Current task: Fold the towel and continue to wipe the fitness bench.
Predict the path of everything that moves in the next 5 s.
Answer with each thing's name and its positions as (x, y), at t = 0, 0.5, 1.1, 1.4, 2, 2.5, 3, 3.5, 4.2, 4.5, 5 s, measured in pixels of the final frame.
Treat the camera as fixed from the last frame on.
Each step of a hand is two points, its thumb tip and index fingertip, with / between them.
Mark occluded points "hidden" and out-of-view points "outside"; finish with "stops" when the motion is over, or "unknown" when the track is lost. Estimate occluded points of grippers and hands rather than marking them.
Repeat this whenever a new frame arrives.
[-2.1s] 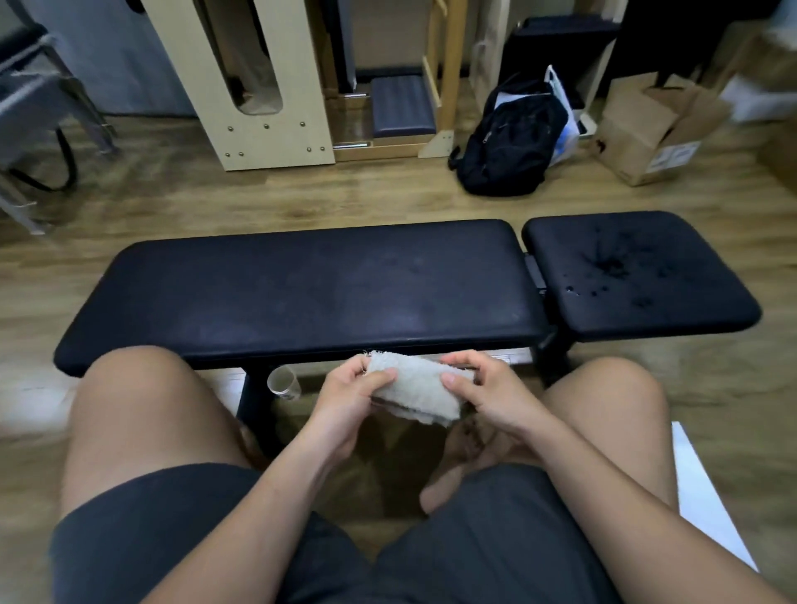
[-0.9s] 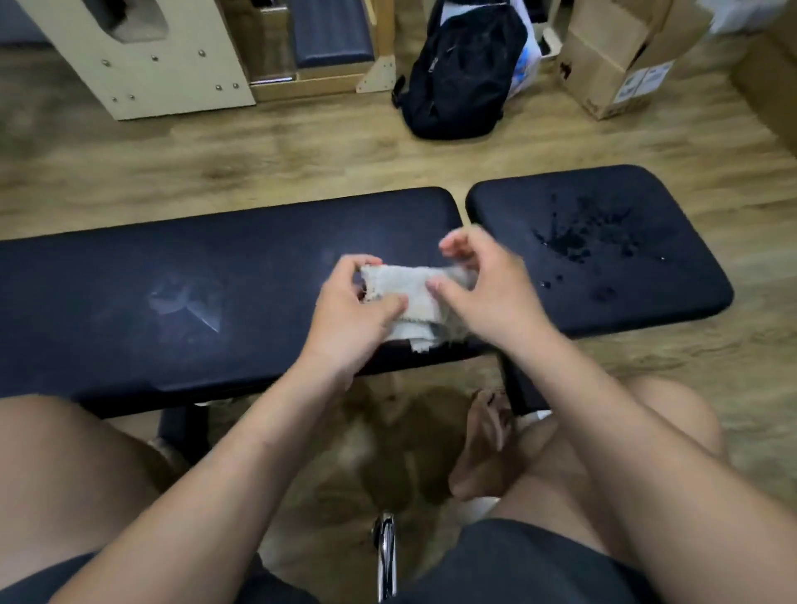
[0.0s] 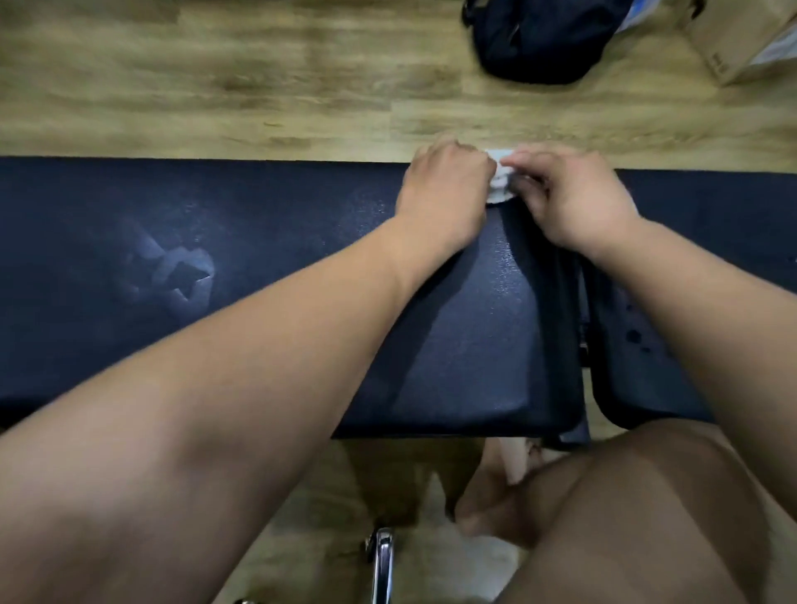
small white towel: (501, 177) (454, 382) (405, 309) (393, 176) (312, 170) (248, 366) (151, 244) (136, 172) (21, 198) outside outside
left hand: (464, 185)/(476, 181) (418, 408)/(446, 391) (372, 328)/(376, 324) (357, 191)/(367, 187) (269, 174)/(283, 169) (193, 399)/(214, 401) (106, 281)/(134, 280) (67, 168)/(94, 160) outside outside outside
right hand: (513, 177)/(503, 161) (486, 410)/(456, 371) (423, 334)/(409, 314) (411, 189)/(400, 169) (334, 168)/(319, 150) (264, 387)/(252, 364) (165, 271)/(175, 249) (141, 170)/(142, 155) (16, 188)/(30, 175) outside outside

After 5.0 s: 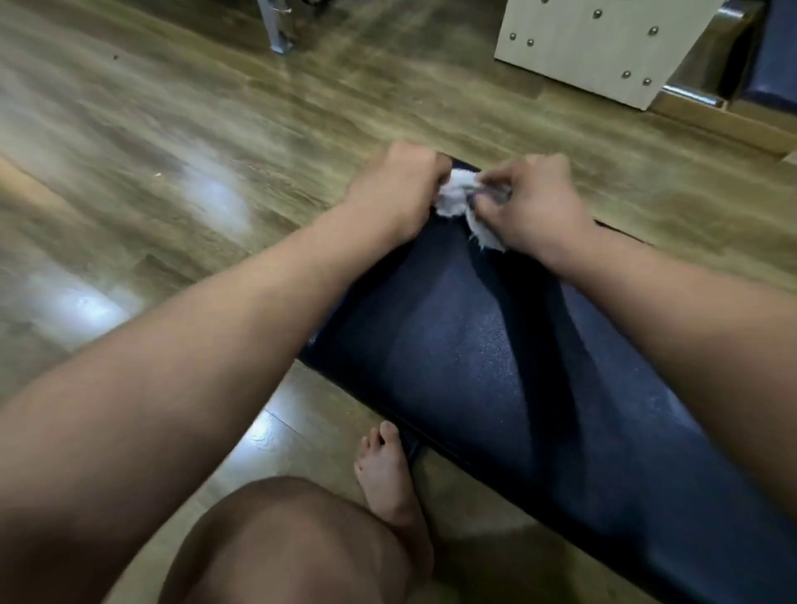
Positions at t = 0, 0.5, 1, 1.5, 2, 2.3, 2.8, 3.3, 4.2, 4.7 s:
small white towel: (464, 202) (333, 299) (422, 258) (576, 222) (540, 458) (693, 255) (762, 547) outside outside outside
left hand: (421, 190)/(426, 188) (304, 282)/(306, 280) (383, 269)/(377, 268) (529, 202)/(534, 197) (497, 419)/(510, 423) (654, 237)/(657, 235) (688, 500)/(712, 499) outside outside outside
right hand: (472, 198)/(474, 192) (346, 298)/(354, 294) (425, 290)/(442, 287) (608, 227)/(594, 216) (594, 460)/(571, 435) (727, 262)/(709, 251) outside/(764, 494) outside outside outside

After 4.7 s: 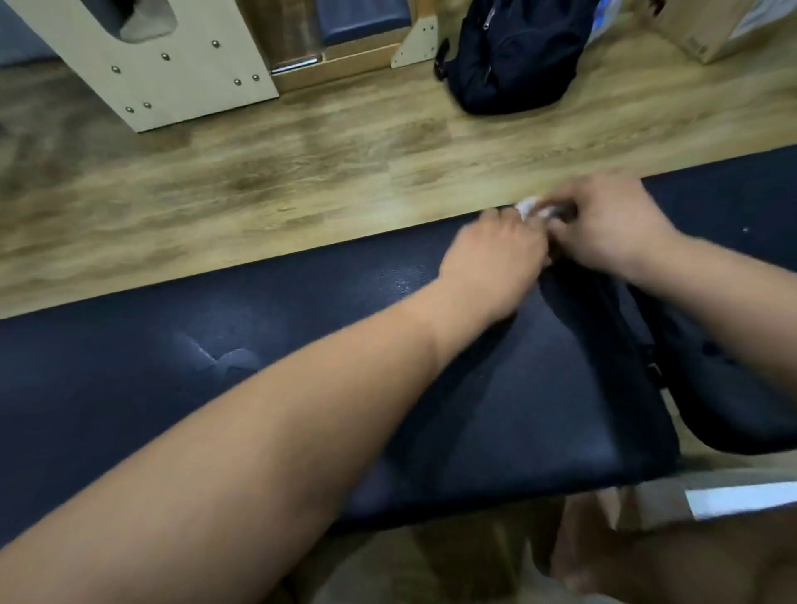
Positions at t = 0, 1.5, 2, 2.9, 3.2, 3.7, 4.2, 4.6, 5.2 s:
small white towel: (538, 210) outside (650, 296) (696, 417) (675, 354) (772, 455) outside (724, 459) outside
left hand: (522, 245)/(524, 216) (639, 552)/(616, 515) (518, 415)/(492, 367) (519, 416)/(491, 368) (520, 419)/(493, 370) (521, 416)/(491, 368) (518, 417)/(487, 371) (704, 474)/(674, 401) (660, 463)/(675, 381)
right hand: (551, 220)/(532, 213) outside (679, 303)/(645, 276) (733, 466)/(695, 422) (720, 381)/(686, 354) outside outside (727, 476)/(712, 436) outside

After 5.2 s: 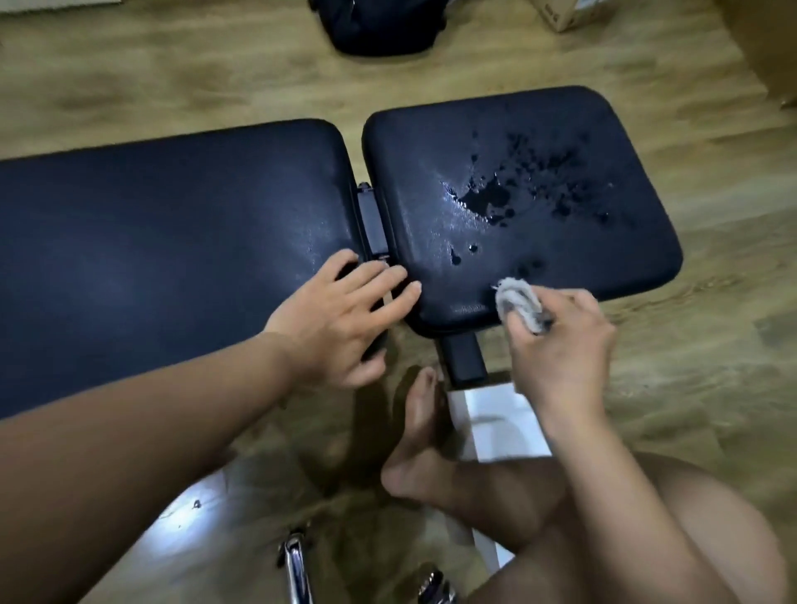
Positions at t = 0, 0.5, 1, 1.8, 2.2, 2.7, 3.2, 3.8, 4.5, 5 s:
small white towel: (521, 305) (477, 329) (547, 311) (619, 281) (686, 296) (608, 293) (616, 266) (532, 310) (462, 309) (520, 273)
left hand: (380, 348)/(401, 282) (386, 349)/(408, 287) (389, 347)/(410, 291) (384, 346)/(410, 292) (383, 345)/(409, 291) (384, 345)/(411, 290) (385, 346)/(409, 291) (383, 346)/(407, 292) (384, 345)/(405, 289) (384, 343)/(389, 299)
right hand: (510, 307)/(512, 285) (479, 344)/(475, 319) (542, 308)/(541, 295) (613, 280)/(611, 274) (682, 281)/(672, 285) (639, 271)/(627, 263) (631, 246)/(623, 246) (538, 283)/(537, 287) (483, 287)/(486, 270) (524, 264)/(532, 257)

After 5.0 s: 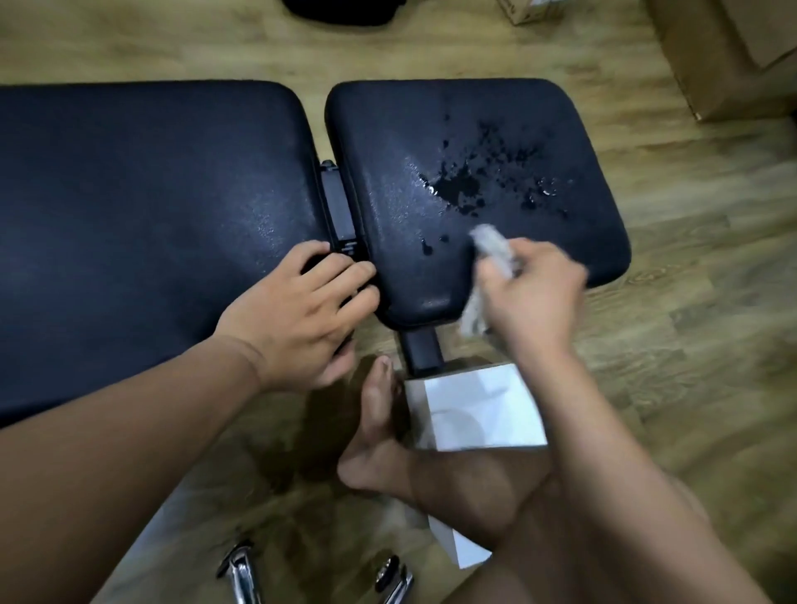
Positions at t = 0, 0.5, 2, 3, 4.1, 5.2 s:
small white towel: (489, 265) (507, 233) (367, 271) (605, 208) (511, 214) (383, 239)
left hand: (350, 337)/(355, 289) (351, 337)/(353, 295) (351, 339)/(342, 303) (351, 339)/(378, 278) (349, 341)/(376, 281) (348, 342)/(364, 289)
right hand: (495, 256)/(501, 250) (493, 231)/(500, 227) (366, 272)/(369, 268) (603, 218)/(601, 228) (529, 214)/(533, 210) (371, 248)/(374, 242)

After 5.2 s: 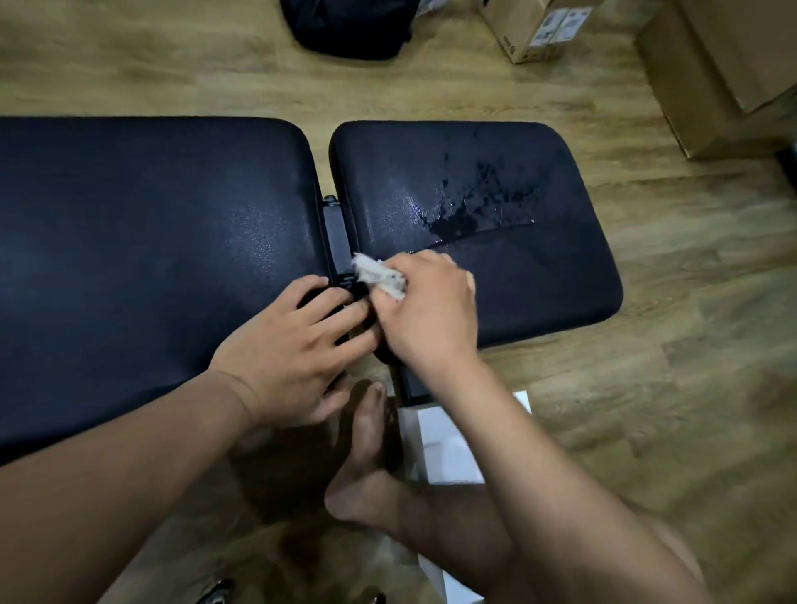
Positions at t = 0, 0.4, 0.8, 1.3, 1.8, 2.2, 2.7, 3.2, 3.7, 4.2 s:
small white towel: (381, 276) (577, 224) (496, 228) (367, 259) (433, 220) (593, 212) (471, 220) (376, 243) (442, 190) (571, 172)
left hand: (343, 376)/(361, 323) (345, 373)/(374, 315) (344, 371)/(372, 315) (345, 377)/(367, 323) (344, 376)/(369, 319) stops
right hand: (369, 285)/(373, 278) (570, 229)/(574, 243) (496, 240)/(499, 231) (383, 256)/(383, 252) (433, 239)/(436, 240) (588, 216)/(593, 223) (492, 226)/(496, 221) (378, 250)/(374, 229) (428, 216)/(428, 213) (566, 191)/(568, 193)

